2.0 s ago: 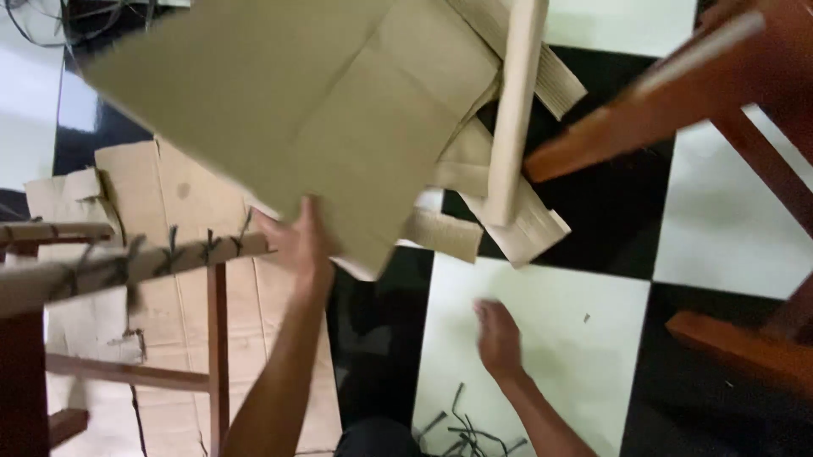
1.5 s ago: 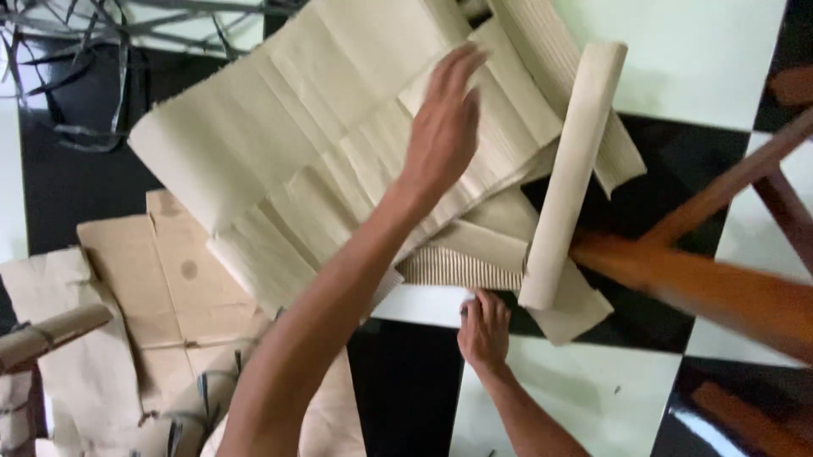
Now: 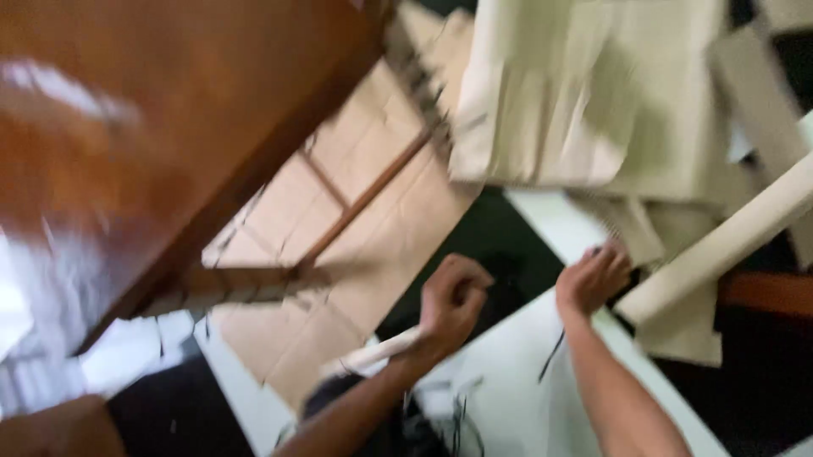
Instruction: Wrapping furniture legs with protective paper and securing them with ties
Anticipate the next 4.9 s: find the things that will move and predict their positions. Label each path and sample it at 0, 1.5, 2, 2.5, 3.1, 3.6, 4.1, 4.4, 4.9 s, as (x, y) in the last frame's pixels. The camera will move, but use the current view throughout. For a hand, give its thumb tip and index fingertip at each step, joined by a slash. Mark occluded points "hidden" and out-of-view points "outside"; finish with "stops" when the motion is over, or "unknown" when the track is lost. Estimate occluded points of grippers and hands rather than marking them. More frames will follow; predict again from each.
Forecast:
wooden chair with paper-wrapped legs: (241, 159) (273, 223) (270, 202) (312, 140) stops
narrow folded paper sleeve: (379, 350) (379, 350) (379, 350) (379, 350) (338, 303) (325, 214) (328, 184) (328, 182) (314, 185)
black plastic tie: (555, 349) hidden (418, 292) (527, 305) (434, 362) (479, 286) (462, 235) (461, 226) (453, 226)
left hand: (482, 289)/(491, 286) (244, 319)/(205, 299) (194, 328)/(167, 307) (270, 341)/(244, 310) (286, 326)/(270, 320) (281, 314)/(233, 283) (282, 219)/(256, 203) (269, 219)/(267, 208) (272, 220)/(272, 204)

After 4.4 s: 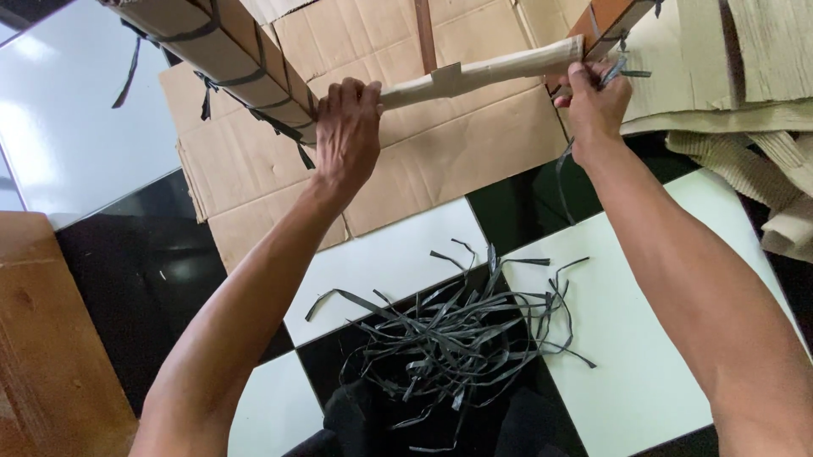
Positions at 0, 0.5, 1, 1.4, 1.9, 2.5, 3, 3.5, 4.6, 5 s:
narrow folded paper sleeve: (448, 81) (444, 76) (446, 85) (444, 84) (450, 92) (449, 99) (449, 99) (455, 122) stops
black plastic tie: (564, 159) (558, 156) (622, 142) (646, 151) (595, 74) (525, 152) (487, 137) (517, 129) (423, 174) (422, 165)
left hand: (376, 97)/(374, 85) (383, 98)/(394, 79) (391, 107)/(388, 94) (390, 121)/(387, 81) (408, 118)/(401, 70) (519, 186)/(518, 172) (474, 169)/(475, 177) (425, 146)/(426, 120) (400, 139)/(422, 108) (414, 133)/(419, 118)
right hand: (576, 66)/(573, 71) (572, 57)/(576, 58) (534, 73)/(527, 52) (531, 78)/(538, 38) (571, 52)/(581, 71) (551, 56)/(550, 88) (483, 137)/(460, 157) (511, 117)/(494, 118) (425, 164)/(421, 163) (423, 119)/(413, 132)

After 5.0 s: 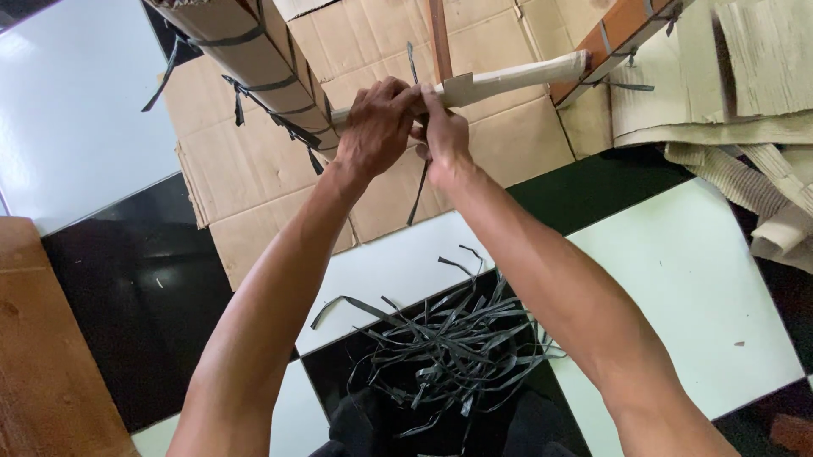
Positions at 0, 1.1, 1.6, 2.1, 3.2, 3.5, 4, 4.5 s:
narrow folded paper sleeve: (460, 90) (453, 89) (451, 79) (452, 84) (512, 72) stops
black plastic tie: (424, 137) (429, 111) (426, 79) (428, 97) (424, 76) (421, 78) (426, 95) (428, 94)
left hand: (418, 104)/(423, 90) (420, 86)/(417, 86) (415, 90)/(414, 78) (417, 92)/(426, 85) (430, 67)/(420, 63) (431, 48)/(425, 48) (431, 91)/(434, 74) (425, 66)/(413, 66)
right hand: (427, 91)/(416, 104) (436, 124)/(427, 137) (416, 37)/(429, 52) (452, 45)/(452, 51) (430, 79)/(426, 90) (426, 78)/(426, 100) (425, 88)/(431, 93) (431, 84)/(437, 78)

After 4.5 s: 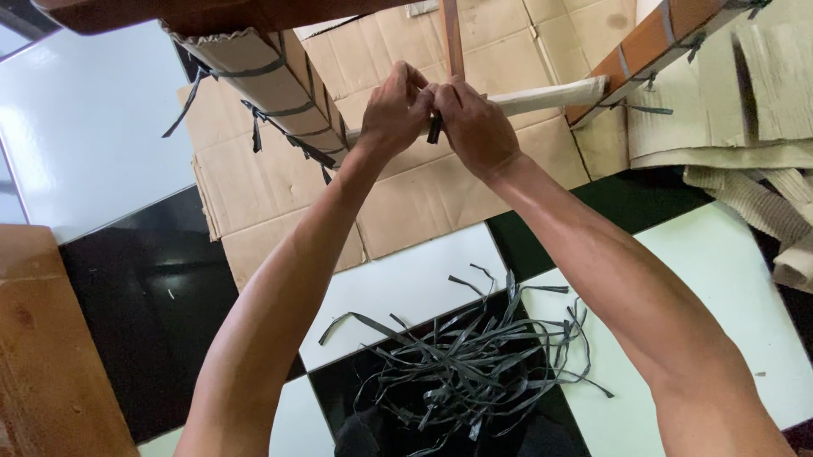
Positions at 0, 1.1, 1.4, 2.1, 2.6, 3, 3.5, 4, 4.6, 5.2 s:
narrow folded paper sleeve: (503, 104) (503, 104) (503, 104) (503, 104) (503, 104) (503, 104) (499, 153) (490, 152) (472, 94) (472, 94)
left hand: (432, 87)/(421, 87) (428, 94)/(424, 88) (429, 99)/(435, 108) (424, 113)/(425, 109) (420, 96)/(417, 87) (386, 83)/(397, 88) (399, 120)/(406, 95) (410, 120)/(412, 109) (424, 96)/(419, 98) (426, 101)/(423, 101)
right hand: (437, 105)/(443, 100) (439, 101)/(443, 96) (438, 110)/(445, 98) (446, 105)/(442, 102) (440, 112)/(444, 109) (451, 149)/(458, 149) (528, 201)/(531, 197) (477, 160)/(469, 149) (434, 127)/(424, 116) (421, 115)/(424, 112)

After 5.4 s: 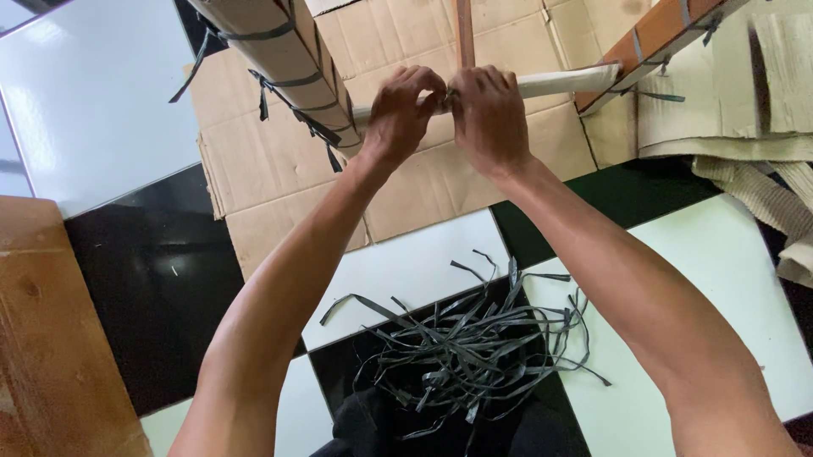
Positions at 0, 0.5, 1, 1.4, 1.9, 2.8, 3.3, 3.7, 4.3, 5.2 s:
right hand: (446, 88)/(452, 87) (452, 76)/(458, 80) (451, 89)/(459, 78) (444, 100)/(449, 103) (445, 94)/(448, 89) (451, 79)/(458, 82) (448, 96)/(449, 106) (448, 90)/(449, 100) (445, 89)/(448, 98) (470, 132)/(476, 125)

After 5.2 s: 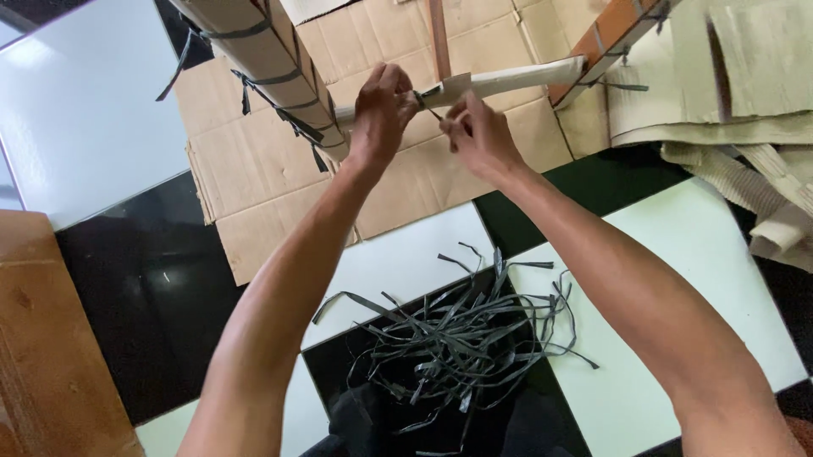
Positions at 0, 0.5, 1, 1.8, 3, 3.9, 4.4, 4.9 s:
black plastic tie: (422, 102) (417, 76) stops
black plastic tie: hidden hidden (456, 239) (415, 180) (384, 110) (367, 83) (368, 89) (360, 85)
left hand: (411, 96)/(404, 89) (355, 232)/(364, 211) (355, 260)/(363, 243) (371, 123)/(381, 104) (383, 73)/(381, 79) (366, 90)/(369, 91) (361, 99)/(369, 86) (356, 94)/(354, 93)
right hand: (447, 128)/(452, 121) (553, 211)/(552, 208) (446, 279)/(447, 268) (420, 190)/(419, 192) (381, 114)/(375, 114) (376, 67)/(371, 67) (367, 74)/(372, 84) (368, 90)/(367, 98)

